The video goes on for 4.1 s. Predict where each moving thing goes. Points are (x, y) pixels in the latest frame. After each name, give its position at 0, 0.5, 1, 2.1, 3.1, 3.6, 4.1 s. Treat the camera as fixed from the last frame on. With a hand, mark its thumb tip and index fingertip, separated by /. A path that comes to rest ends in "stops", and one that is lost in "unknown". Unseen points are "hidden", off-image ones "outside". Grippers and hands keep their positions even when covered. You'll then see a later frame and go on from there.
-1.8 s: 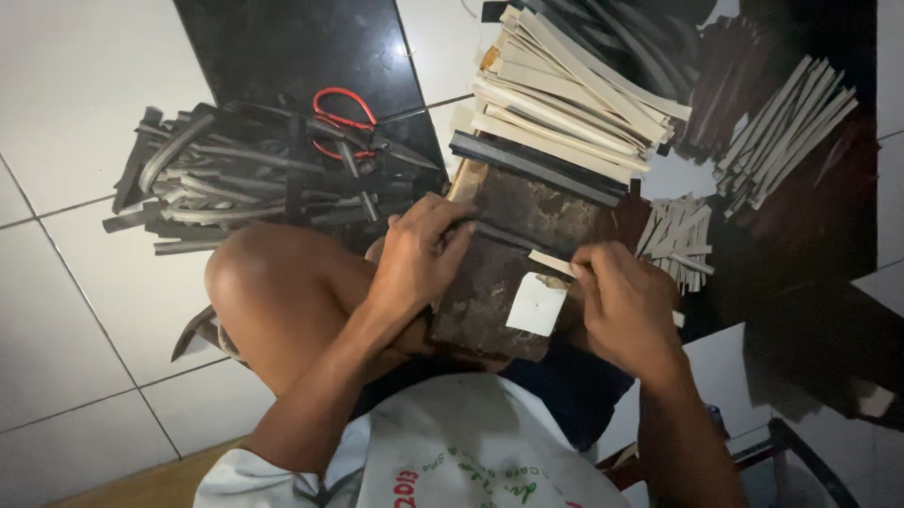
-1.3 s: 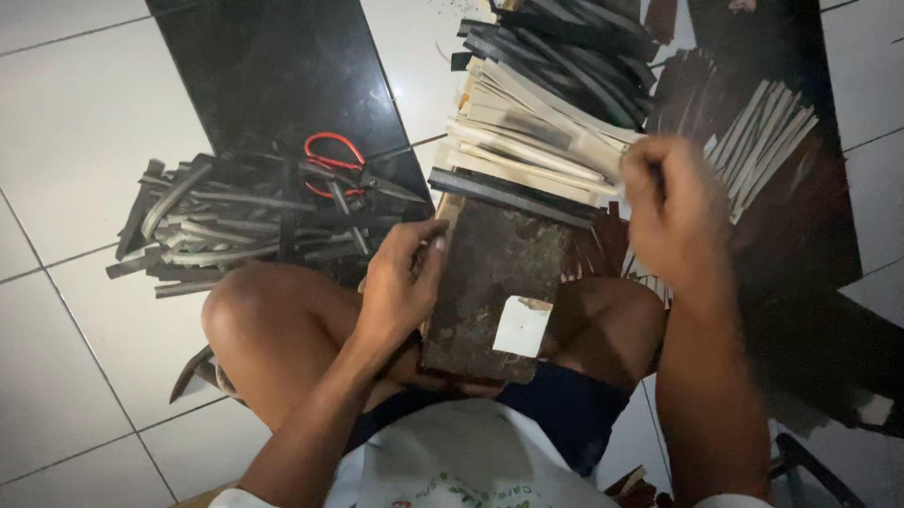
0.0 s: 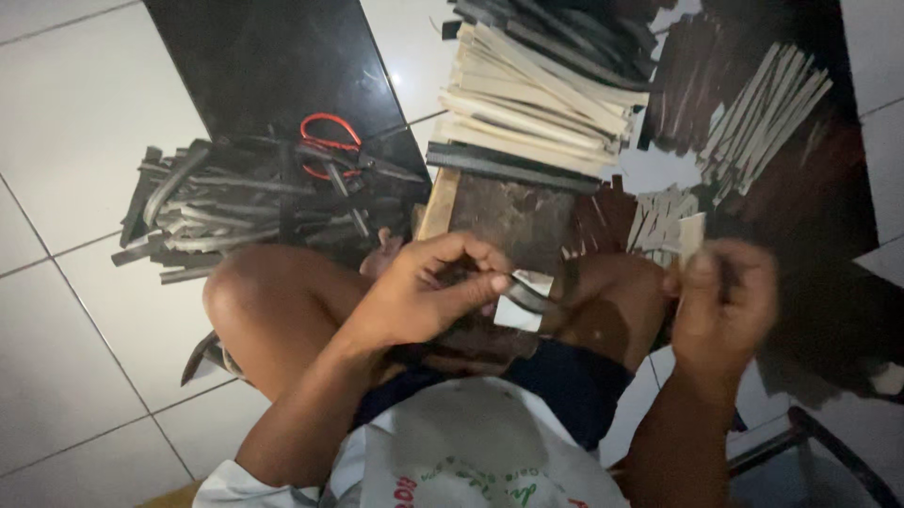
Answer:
black strip: (520, 291) (495, 279) (476, 270) (490, 270) (483, 248) (490, 240) (493, 235)
cream strip: (689, 257) (514, 286) (486, 266) (495, 264) (477, 248) (490, 246) (494, 241)
left hand: (499, 284)/(502, 269) (456, 257)/(448, 234) (433, 239)/(434, 223) (444, 253)/(456, 235) (447, 276)/(464, 238) (448, 269)/(467, 229) (474, 268)/(486, 230)
right hand: (698, 259)/(701, 255) (500, 280)/(508, 272) (481, 259)/(486, 258) (498, 263)/(511, 258) (483, 249)/(500, 243) (516, 260)/(527, 251) (524, 259)/(530, 247)

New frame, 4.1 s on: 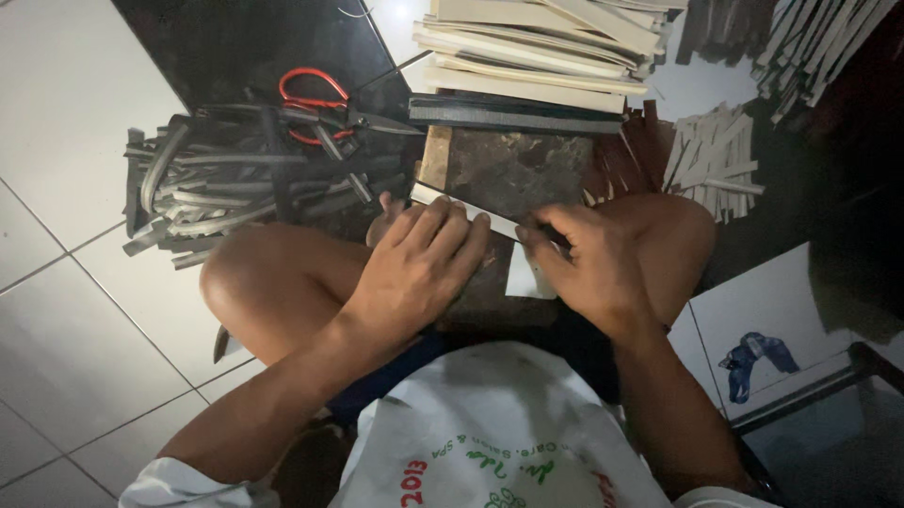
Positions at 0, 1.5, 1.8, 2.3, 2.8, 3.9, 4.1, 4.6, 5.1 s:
black strip: (490, 214) (471, 212) (474, 214) (472, 216) (480, 219) (555, 263) (557, 267) (637, 365) outside
cream strip: (492, 222) (471, 217) (472, 219) (471, 223) (480, 226) (559, 261) (564, 266) (644, 365) outside
left hand: (470, 254)/(479, 213) (480, 271)/(500, 223) (501, 278)/(525, 231) (519, 285)/(543, 240) (521, 291)/(547, 241) (600, 381)/(588, 335) (620, 373)/(609, 354) (629, 309)/(623, 308) (614, 212)/(593, 212)
right hand: (526, 237)/(533, 222) (540, 242)/(561, 232) (556, 245)/(570, 239) (559, 257)/(584, 257) (563, 285)/(567, 262) (618, 338)/(618, 319) (623, 374)/(611, 352) (662, 440)/(656, 436) outside

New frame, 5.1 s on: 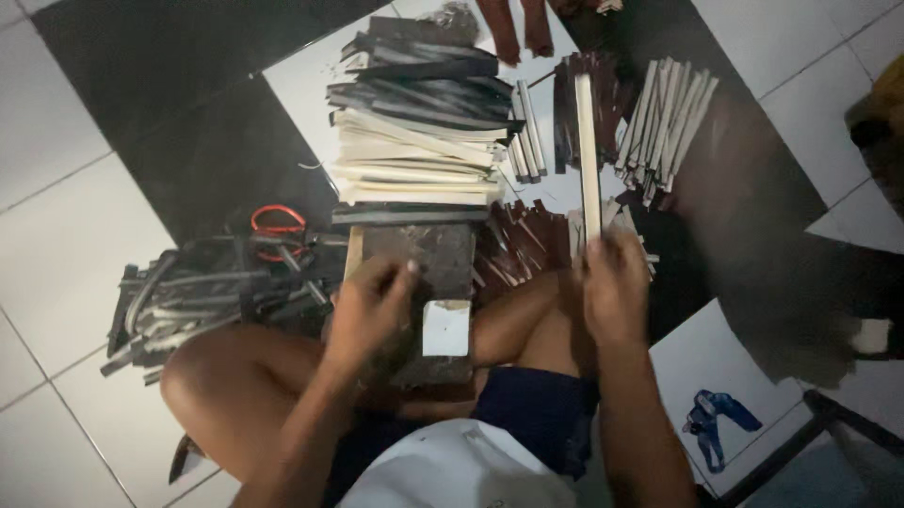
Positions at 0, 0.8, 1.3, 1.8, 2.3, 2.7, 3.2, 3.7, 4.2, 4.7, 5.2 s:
black strip: hidden hidden (376, 45) (371, 269) (368, 263) (357, 272) (357, 270) (358, 269) (359, 266) (359, 253) (331, 246)
cream strip: hidden hidden hidden hidden hidden (365, 167) (377, 274) (363, 263) (361, 259) (358, 257) (329, 249)
left hand: (413, 267)/(411, 272) (402, 247)/(396, 236) (380, 250)/(374, 237) (332, 249)/(322, 231) (330, 255)/(318, 239) (319, 266)/(306, 249) (316, 267)/(312, 252) (322, 251)/(313, 243) (334, 262)/(335, 243) (326, 284)/(334, 247) (303, 276)/(307, 238)
right hand: (595, 242)/(600, 230) (427, 79)/(425, 55) (406, 68)/(411, 55) (382, 186)/(382, 175) (357, 102)/(360, 82) (359, 169)/(364, 162) (374, 273)/(378, 271) (366, 264)/(371, 263) (362, 258)/(372, 255) (367, 260)/(379, 254) (338, 252)/(350, 244)

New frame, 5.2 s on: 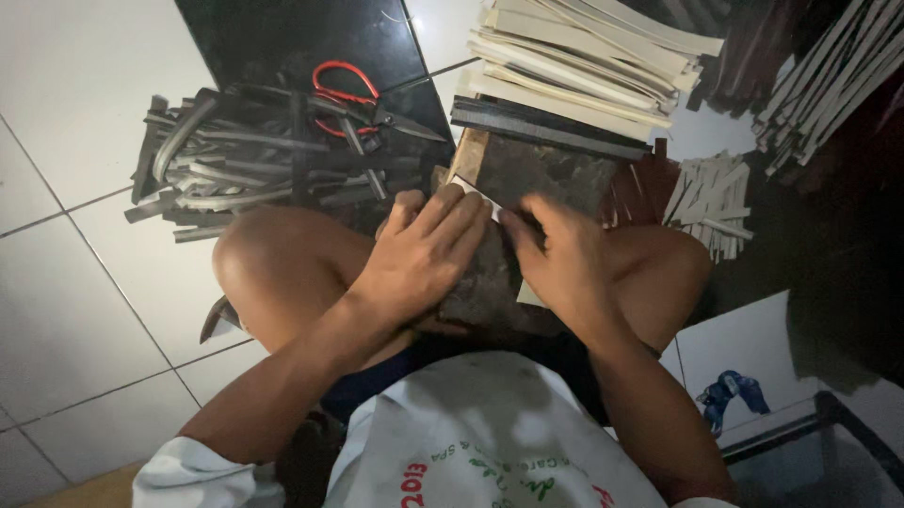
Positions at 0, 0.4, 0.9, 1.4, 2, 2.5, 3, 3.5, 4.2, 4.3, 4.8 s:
black strip: (501, 212) (521, 211) (528, 210) (513, 205) (497, 193) (498, 192) (501, 199) (504, 201) (511, 195) (511, 193) (520, 227)
cream strip: (499, 214) (519, 218) (526, 217) (511, 210) (497, 200) (497, 197) (498, 205) (502, 208) (510, 201) (510, 200) (518, 233)
left hand: (464, 241)/(481, 199) (472, 240)/(489, 199) (488, 243)/(511, 203) (489, 248)/(511, 206) (482, 243)/(503, 198) (505, 254)/(522, 211) (524, 264)/(546, 223) (537, 276)/(562, 234) (547, 270)/(580, 227) (545, 269)/(580, 227) (556, 316)/(572, 286)
right hand: (504, 218)/(518, 210) (542, 232)/(550, 222) (541, 231)/(550, 228) (528, 224)/(543, 216) (554, 228)/(567, 221) (551, 228)/(569, 227) (583, 254)/(585, 252) (582, 255)/(592, 249) (586, 268)/(588, 247) (595, 262)/(589, 238) (587, 282)/(605, 266)

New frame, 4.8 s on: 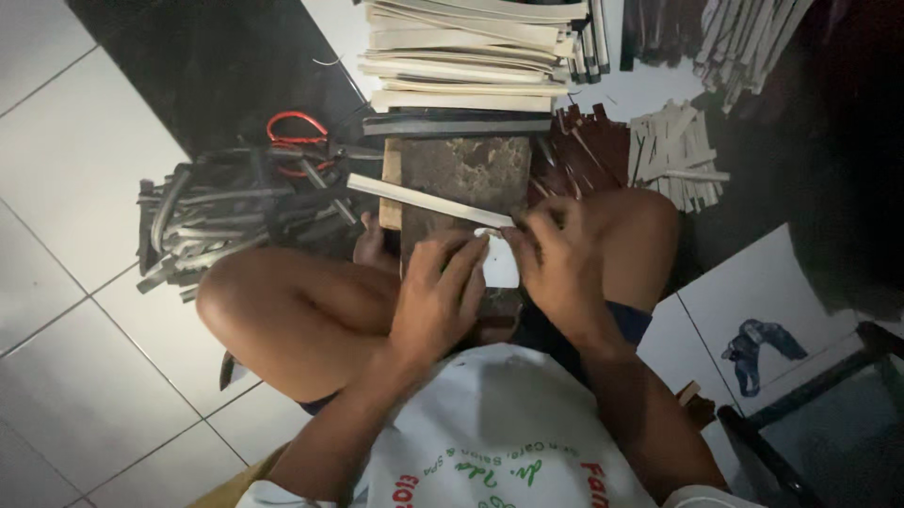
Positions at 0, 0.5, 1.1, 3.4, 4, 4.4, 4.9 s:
black strip: (431, 198) (466, 221) (508, 289) hidden hidden hidden hidden
cream strip: (431, 203) (468, 219) (511, 288) hidden hidden hidden hidden
black strip: hidden hidden hidden (434, 71) (435, 189) (398, 186) (378, 186)
cream strip: hidden hidden hidden hidden hidden (418, 162) (414, 184)
left hand: (482, 270)/(485, 238) (515, 284)/(520, 275) (468, 230)/(473, 236) (395, 104)/(400, 64) (395, 222)/(407, 181) (391, 258)/(384, 186) (361, 231)/(349, 176)
right hand: (511, 235)/(522, 217) (539, 288)/(532, 272) (550, 360)/(546, 365) outside (413, 35)/(410, 17) (418, 165)/(424, 143) (409, 173)/(414, 169)

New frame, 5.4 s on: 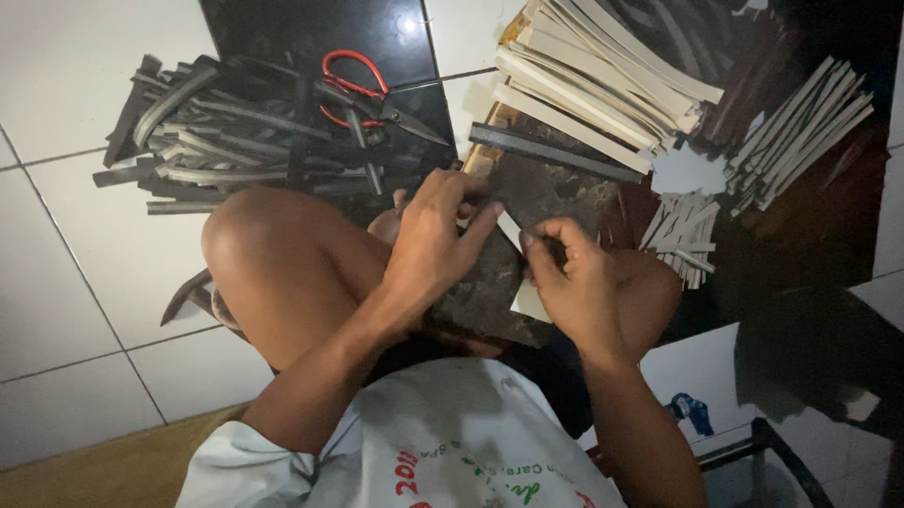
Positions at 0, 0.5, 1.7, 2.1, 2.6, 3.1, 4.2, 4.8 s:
black strip: (521, 251) (531, 269) (527, 248) (527, 251) (530, 255) (522, 247) (516, 244) (520, 253)
left hand: (495, 211)/(481, 184) (498, 212)/(489, 183) (489, 267)/(511, 232) (492, 273)/(513, 236) (502, 283)/(520, 251) (512, 293)/(536, 261) (528, 316)/(556, 284) (535, 325)/(559, 295)
right hand: (527, 238)/(529, 235) (538, 260)/(548, 257) (523, 252)/(544, 250) (553, 285)/(563, 283) (552, 285)/(560, 289) (548, 280)/(564, 273) (561, 301)/(574, 298) (573, 333)/(578, 307)

